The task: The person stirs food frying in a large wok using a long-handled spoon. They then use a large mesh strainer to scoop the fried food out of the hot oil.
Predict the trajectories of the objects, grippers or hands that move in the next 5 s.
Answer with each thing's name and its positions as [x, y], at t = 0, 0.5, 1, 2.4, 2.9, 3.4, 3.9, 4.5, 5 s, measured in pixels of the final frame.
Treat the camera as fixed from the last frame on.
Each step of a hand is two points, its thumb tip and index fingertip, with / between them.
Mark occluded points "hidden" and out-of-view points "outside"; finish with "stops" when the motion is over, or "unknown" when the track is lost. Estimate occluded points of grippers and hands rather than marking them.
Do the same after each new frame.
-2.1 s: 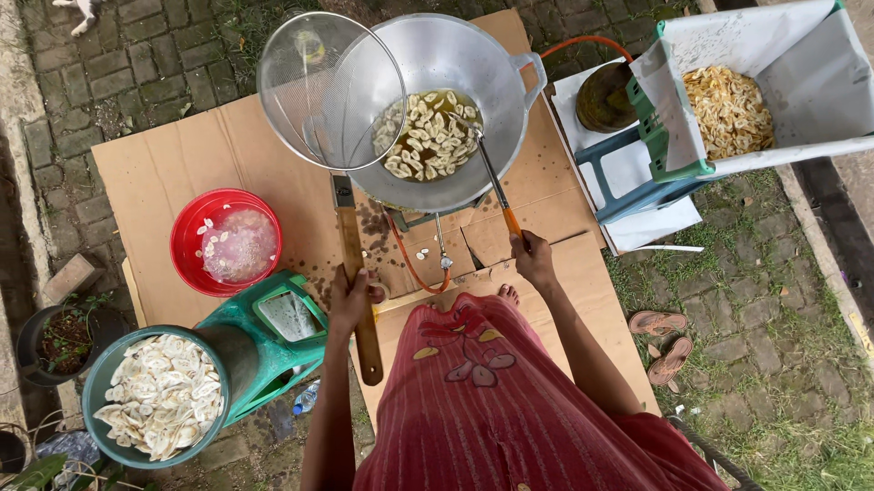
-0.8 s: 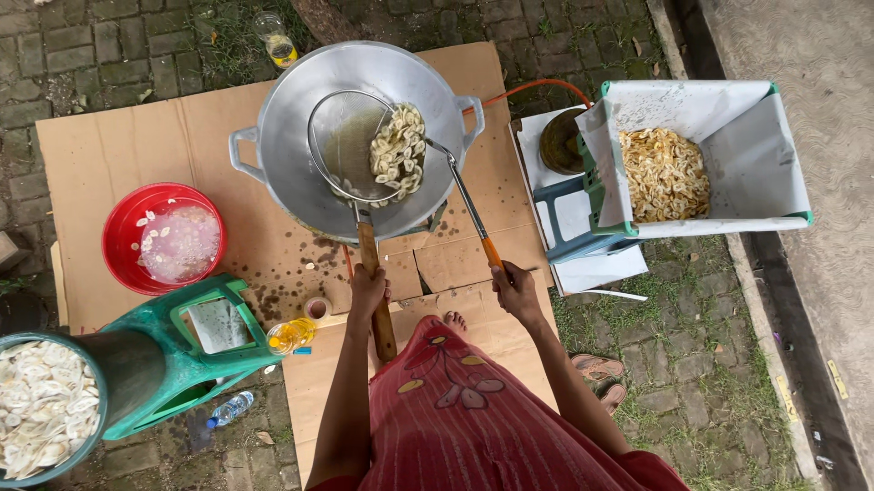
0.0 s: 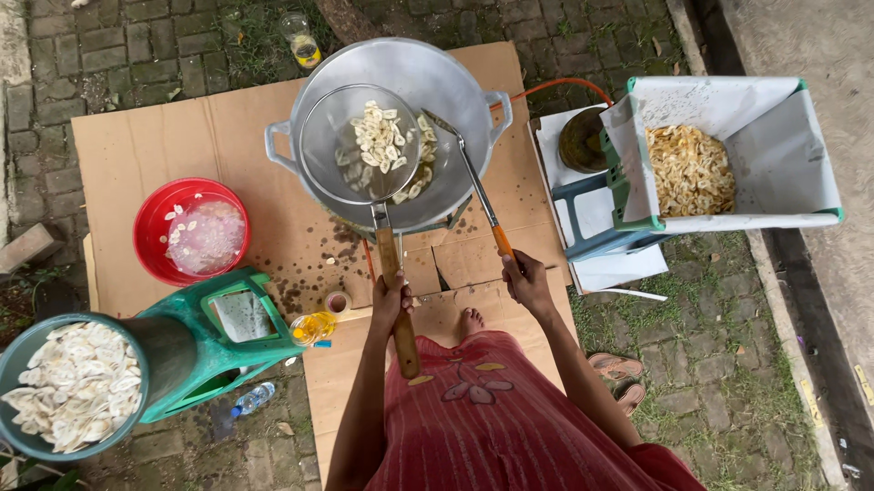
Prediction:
mesh strainer with wooden handle: [369, 173] [312, 148] [313, 131] [397, 169] [374, 155] [302, 129] [350, 152] [409, 161] [374, 143]
metal spatula with orange handle: [481, 194] [457, 192] [472, 202] [514, 198] [495, 192] [478, 205] [488, 202] [523, 207] [520, 202]
batch of fried banana slices: [381, 139] [326, 124] [333, 124] [423, 125] [381, 127] [320, 116] [360, 143] [430, 143] [400, 108]
left hand: [400, 273]/[399, 282] [344, 263]/[336, 268] [333, 253]/[321, 251] [426, 254]/[427, 265] [380, 268]/[376, 277] [323, 245]/[317, 248] [379, 261]/[366, 258] [435, 245]/[431, 252] [394, 248]/[394, 259]
right hand: [506, 257]/[497, 256] [483, 258]/[474, 257] [492, 271]/[484, 269] [537, 269]/[526, 268] [517, 264]/[509, 262] [499, 275]/[490, 273] [507, 276]/[498, 273] [543, 280]/[534, 276] [542, 275]/[531, 272]

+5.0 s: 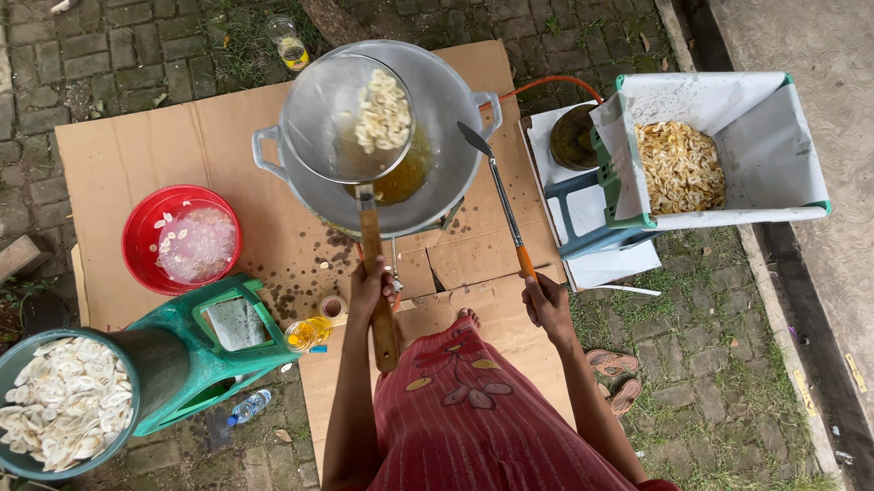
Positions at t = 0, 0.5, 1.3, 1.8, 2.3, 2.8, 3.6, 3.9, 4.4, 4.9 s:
mesh strainer with wooden handle: [356, 150] [294, 151] [354, 146] [327, 147] [313, 143] [374, 165] [326, 139] [307, 147] [361, 173] [389, 180]
metal spatula with orange handle: [507, 205] [467, 206] [499, 210] [517, 205] [500, 210] [519, 212] [506, 210] [497, 212] [509, 208] [510, 214]
batch of fried banana slices: [382, 113] [316, 132] [370, 136] [343, 135] [328, 131] [394, 154] [346, 121] [326, 136] [377, 162] [415, 160]
left hand: [382, 255]/[382, 266] [331, 262]/[323, 265] [392, 240]/[380, 241] [360, 256]/[349, 256] [349, 250]/[338, 252] [395, 261]/[390, 265] [356, 256]/[348, 263] [337, 256]/[332, 261] [379, 273]/[369, 275] [409, 268]/[403, 278]
right hand: [531, 277]/[520, 274] [493, 279]/[484, 276] [521, 285]/[511, 282] [539, 279]/[529, 276] [525, 282]/[516, 280] [538, 286]/[528, 283] [529, 283]/[519, 280] [521, 284]/[511, 282] [531, 281]/[521, 279] [533, 285]/[522, 282]

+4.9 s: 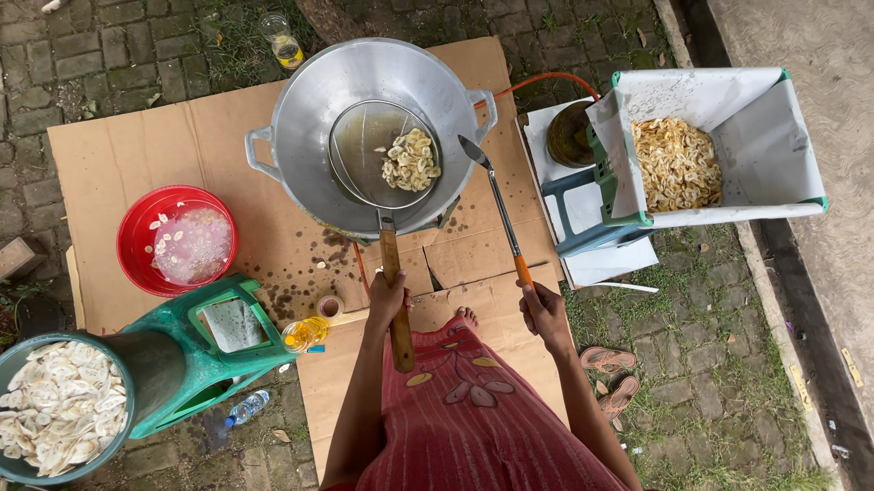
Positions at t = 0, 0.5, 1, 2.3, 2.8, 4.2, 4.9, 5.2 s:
mesh strainer with wooden handle: [384, 181] [373, 166] [371, 156] [393, 180] [364, 175] [331, 162] [324, 157] [316, 156]
metal spatula with orange handle: [505, 215] [495, 202] [450, 199] [438, 178] [407, 206] [372, 162] [395, 180] [411, 182]
batch of fried banana slices: [410, 161] [379, 127] [358, 130] [383, 167] [353, 151] [332, 132] [329, 150] [319, 142]
left hand: [404, 270]/[399, 280] [396, 270]/[399, 279] [401, 269]/[400, 276] [423, 292]/[418, 299] [392, 282]/[389, 289] [334, 280]/[330, 287] [339, 276]/[336, 281] [332, 269]/[332, 275]
right hand: [528, 287]/[517, 284] [517, 280]/[507, 280] [484, 261]/[481, 261] [473, 215]/[485, 217] [443, 255]/[455, 253] [393, 221]/[406, 221] [418, 248]/[426, 248] [434, 256]/[427, 262]

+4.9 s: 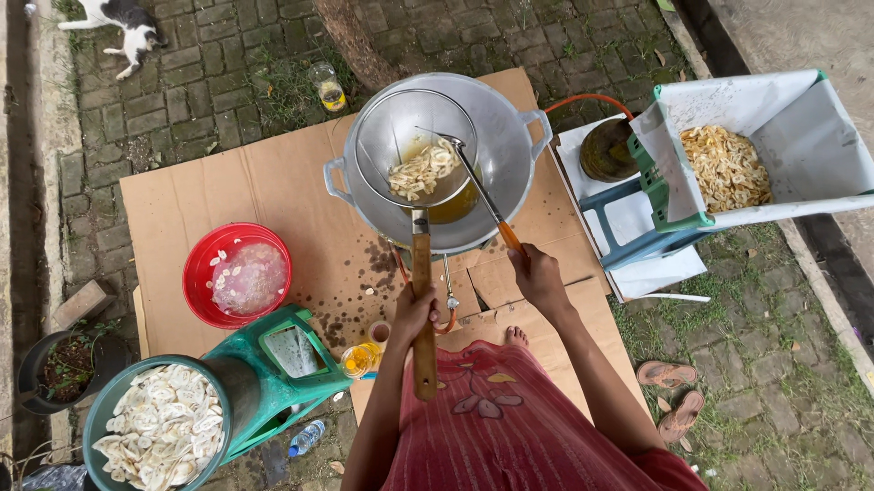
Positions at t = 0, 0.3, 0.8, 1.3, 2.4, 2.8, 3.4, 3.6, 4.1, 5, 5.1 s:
mesh strainer with wooden handle: [418, 177] [407, 178] [407, 179] [414, 176] [418, 179] [439, 170] [430, 174] [440, 184] [431, 166] [419, 163] [424, 170]
metal spatula with orange handle: [483, 194] [499, 194] [509, 217] [490, 212] [545, 212] [543, 204] [540, 205] [538, 206] stops
batch of fried banana slices: [422, 170] [409, 165] [410, 164] [420, 160] [425, 158] [446, 159] [436, 159] [449, 161] [434, 148] [418, 139] [426, 148]
left hand: [433, 286]/[429, 291] [423, 281]/[421, 287] [424, 289]/[419, 297] [426, 289]/[423, 298] [429, 280]/[424, 296] [447, 278]/[443, 291] [450, 285]/[446, 291] [451, 289]/[447, 298] [429, 278]/[425, 286] [428, 263]/[429, 271] [426, 271]/[428, 281]
right hand: [509, 254]/[514, 256] [526, 261]/[515, 268] [521, 261]/[509, 267] [511, 254]/[504, 261] [560, 268]/[546, 280] [560, 260]/[546, 272] [558, 260]/[546, 272] [558, 261]/[545, 276] [556, 264]/[540, 279] [546, 269]/[534, 287] [537, 275]/[530, 293]

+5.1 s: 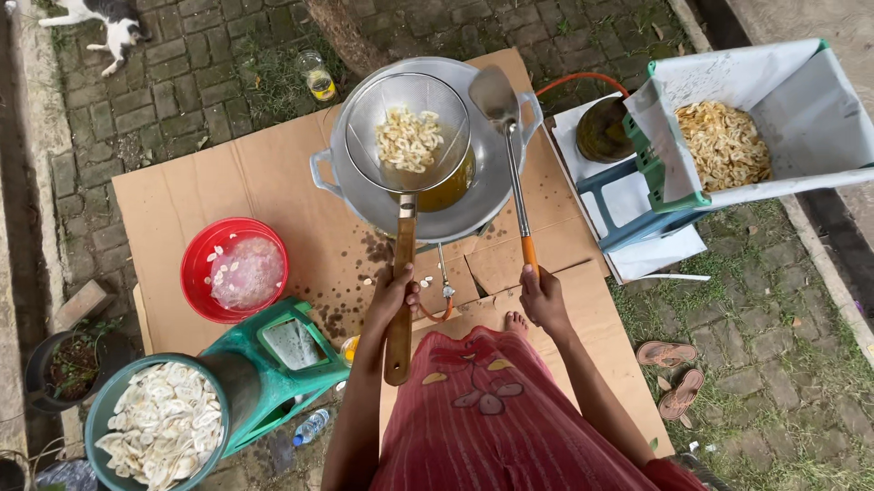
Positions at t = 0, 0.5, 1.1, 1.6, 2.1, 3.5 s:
metal spatula with orange handle: [519, 192] [503, 205] [490, 207] [478, 205] [480, 207] [461, 226]
batch of fried banana slices: [408, 139] [402, 120] [406, 123] [406, 124] [404, 129] [397, 144]
right hand: [527, 264]/[520, 283] [518, 279]/[515, 295] [503, 284]/[508, 301] [494, 279]/[500, 294] [492, 279]/[497, 296] [503, 280]/[520, 279]

